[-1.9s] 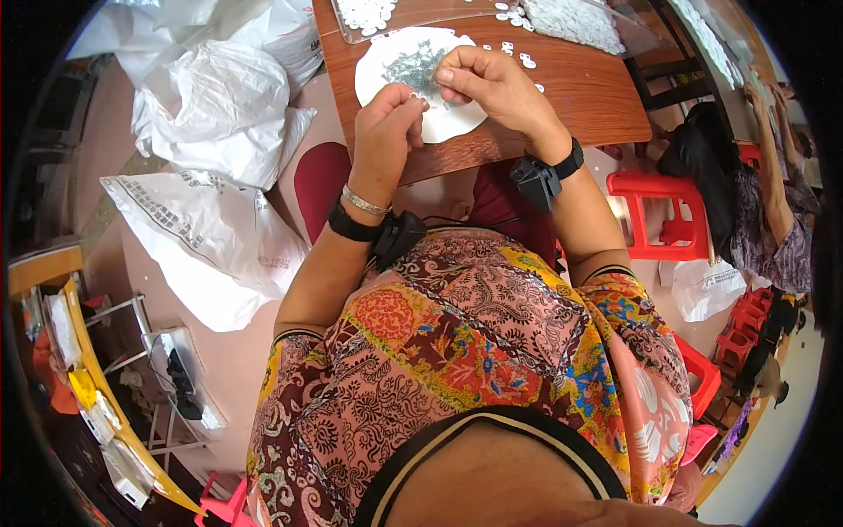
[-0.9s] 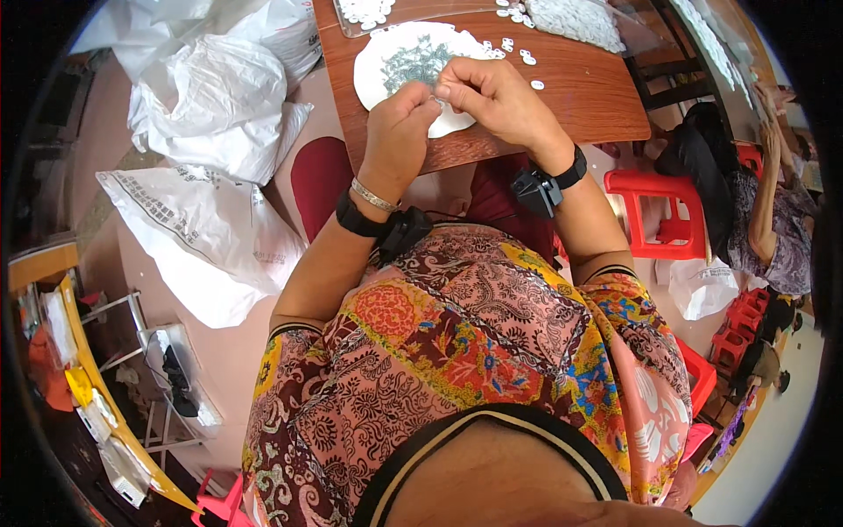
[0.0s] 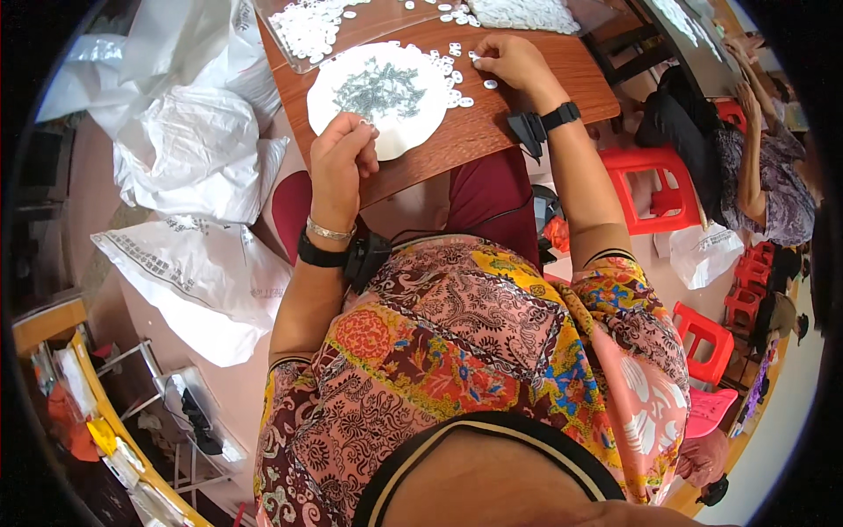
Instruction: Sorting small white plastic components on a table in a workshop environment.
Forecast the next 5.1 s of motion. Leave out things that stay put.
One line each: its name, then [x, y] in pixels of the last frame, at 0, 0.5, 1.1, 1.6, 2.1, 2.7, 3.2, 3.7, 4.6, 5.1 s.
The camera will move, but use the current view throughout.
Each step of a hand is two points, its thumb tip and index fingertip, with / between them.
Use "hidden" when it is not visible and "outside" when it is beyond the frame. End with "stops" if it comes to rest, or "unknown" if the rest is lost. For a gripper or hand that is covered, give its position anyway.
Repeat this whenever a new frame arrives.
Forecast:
small white plastic clip half: [369, 124] [366, 121] [345, 42] [316, 23] [309, 37] [325, 49] [336, 51] [338, 54] [344, 56] [348, 57]
small white plastic clip half: [476, 59] [446, 47] [374, 25] [314, 7] [301, 14] [313, 28] [326, 32] [326, 44] [330, 46] [337, 49]
left hand: [365, 127]/[372, 137] [362, 122]/[371, 133] [335, 44]/[346, 53] [306, 25]/[324, 33] [298, 43]/[316, 51] [322, 54]/[333, 65] [333, 57]/[342, 67] [335, 59]/[344, 69] [334, 55]/[351, 65] [330, 54]/[353, 63]
right hand: [480, 59]/[484, 55] [480, 57]/[480, 52] [387, 22]/[384, 19] [336, 4]/outside [326, 16]/[317, 7] [336, 26]/[328, 19] [345, 31]/[338, 26] [347, 41]/[339, 35] [357, 63]/[337, 39] [348, 66]/[332, 44]

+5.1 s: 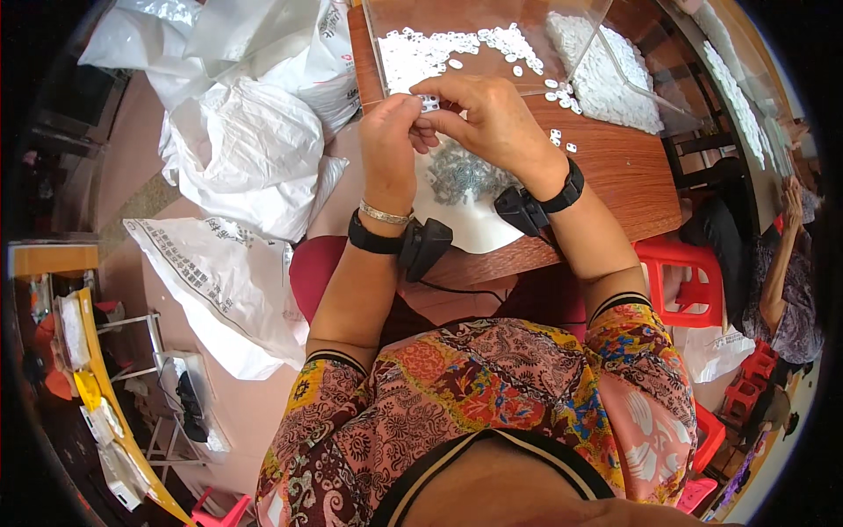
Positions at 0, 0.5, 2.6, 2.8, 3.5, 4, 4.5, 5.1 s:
small white plastic clip half: hidden hidden [466, 121] [458, 122] [425, 110] [440, 118] [456, 127] [480, 148]
left hand: [411, 98]/[430, 113] [412, 102]/[432, 119] [454, 114]/[474, 133] [443, 114]/[455, 128] [410, 102]/[422, 115] unknown
right hand: [428, 116]/[418, 91] [430, 114]/[423, 100] [479, 121]/[476, 116] [469, 127]/[468, 121] [458, 183]/[456, 180] [462, 164]/[460, 161] [483, 133]/[481, 139] [479, 133]/[482, 157]

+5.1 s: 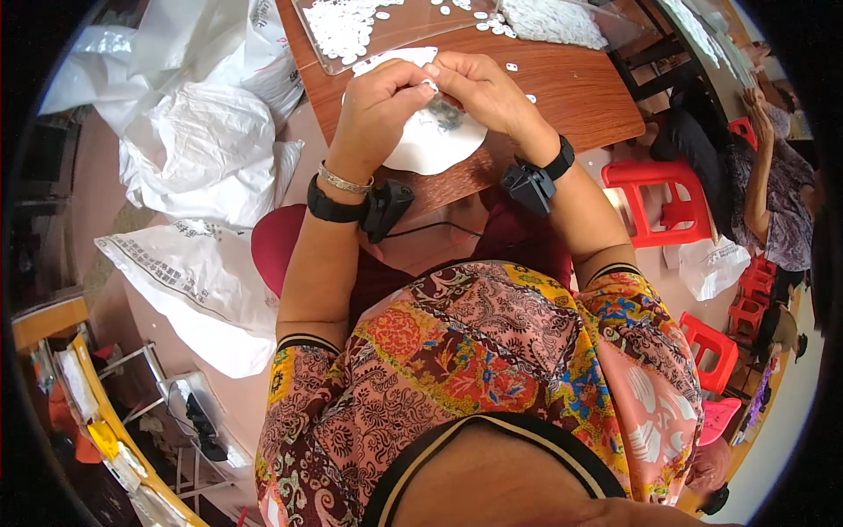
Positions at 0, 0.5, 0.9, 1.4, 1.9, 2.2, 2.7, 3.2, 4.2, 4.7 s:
small white plastic clip half: [431, 86] [421, 77] [426, 77] [430, 79] [431, 84] [430, 79] [404, 73] [415, 77] [441, 86] [442, 91]
small white plastic clip half: [531, 97] [531, 97] [531, 97] [531, 97] [531, 97] [531, 97] [531, 97] [518, 88] [458, 66] [458, 73]
left hand: [426, 91]/[428, 88] [420, 79]/[425, 92] [423, 79]/[423, 93] [427, 83]/[427, 94] [431, 88]/[430, 98] [432, 86]/[431, 98] [395, 72]/[406, 84] [406, 76]/[417, 88] [433, 87]/[444, 96] [439, 91]/[445, 102]
right hand: [426, 70]/[436, 96] [440, 71]/[440, 79] [442, 72]/[443, 73] [442, 75]/[447, 73] [440, 80]/[449, 78] [440, 76]/[448, 77] [532, 86]/[532, 80] [516, 89]/[514, 82] [465, 71]/[456, 57] [465, 80]/[457, 67]

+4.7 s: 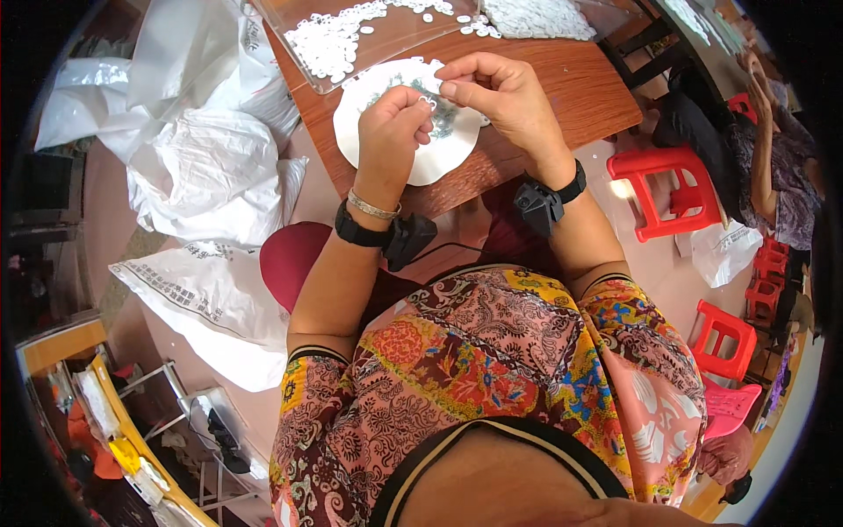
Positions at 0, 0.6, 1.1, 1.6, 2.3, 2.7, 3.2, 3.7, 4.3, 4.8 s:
small white plastic clip half: [437, 84] [428, 95] [428, 102] [431, 105] hidden hidden hidden hidden hidden hidden
small white plastic clip half: [500, 68] [500, 68] [500, 68] [500, 68] [500, 68] [496, 70] [456, 70] [396, 91] [389, 92] [358, 87]
left hand: [424, 103]/[432, 113] [419, 105]/[431, 115] [418, 99]/[435, 112] [415, 99]/[433, 112] [368, 91]/[391, 102] [362, 90]/[384, 102] [379, 90]/[402, 104] [383, 89]/[409, 103] [378, 89]/[393, 104] [346, 83]/[363, 95]
right hand: [447, 89]/[440, 77] [436, 108]/[432, 92] [431, 119]/[426, 94] [429, 114]/[425, 97] outside [501, 65]/[502, 54] [468, 70]/[466, 68] [409, 93]/[402, 87] [404, 95]/[397, 85] [418, 133]/[417, 131]

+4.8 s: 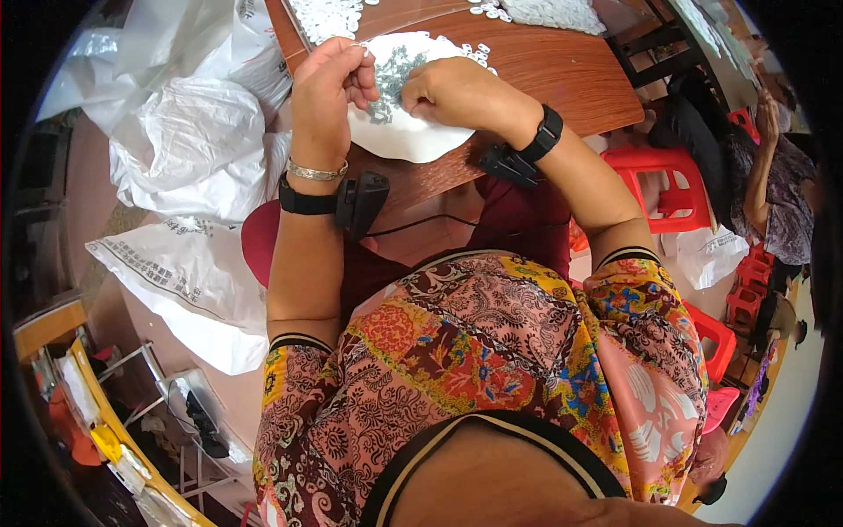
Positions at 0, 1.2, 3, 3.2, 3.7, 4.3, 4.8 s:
small white plastic clip half: [365, 53] [421, 72] [422, 71] [422, 76] [413, 72] [402, 67] [417, 71]
small white plastic clip half: [502, 103] [502, 103] [502, 103] [502, 103] [502, 103] [501, 95] [462, 62]
left hand: [352, 48]/[368, 63] [407, 66]/[423, 77] [417, 76]/[417, 90] [417, 81]/[416, 91] [400, 71]/[406, 86] [392, 67]/[404, 82] [411, 74]/[422, 86]
right hand: [420, 109]/[418, 107] [427, 63]/[414, 58] [431, 61]/[435, 68] [427, 65]/[434, 71] [472, 37]/[474, 44] [503, 101]/[507, 93] [470, 67]/[458, 53]

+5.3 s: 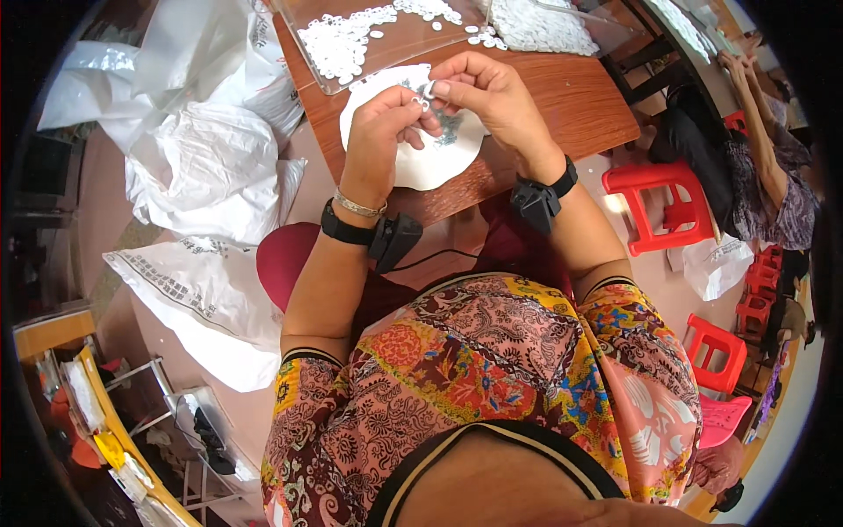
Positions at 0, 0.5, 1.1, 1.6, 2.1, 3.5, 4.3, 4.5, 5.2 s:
small white plastic clip half: hidden hidden hidden hidden hidden hidden [481, 77] [485, 77] [392, 91]
left hand: [413, 103]/[429, 113] [417, 105]/[427, 116] [426, 110]/[429, 123] [426, 114]/[429, 126] [420, 106]/[435, 120] [379, 98]/[401, 107] [380, 97]/[399, 108] [381, 95]/[402, 108] [389, 94]/[400, 107]
right hand: [438, 88]/[430, 83] [449, 89]/[442, 84] [448, 90]/[441, 81] [442, 103]/[437, 93] [439, 117]/[436, 100] outside [486, 80]/[484, 71] [483, 77]/[481, 71] [402, 96]/[403, 97]

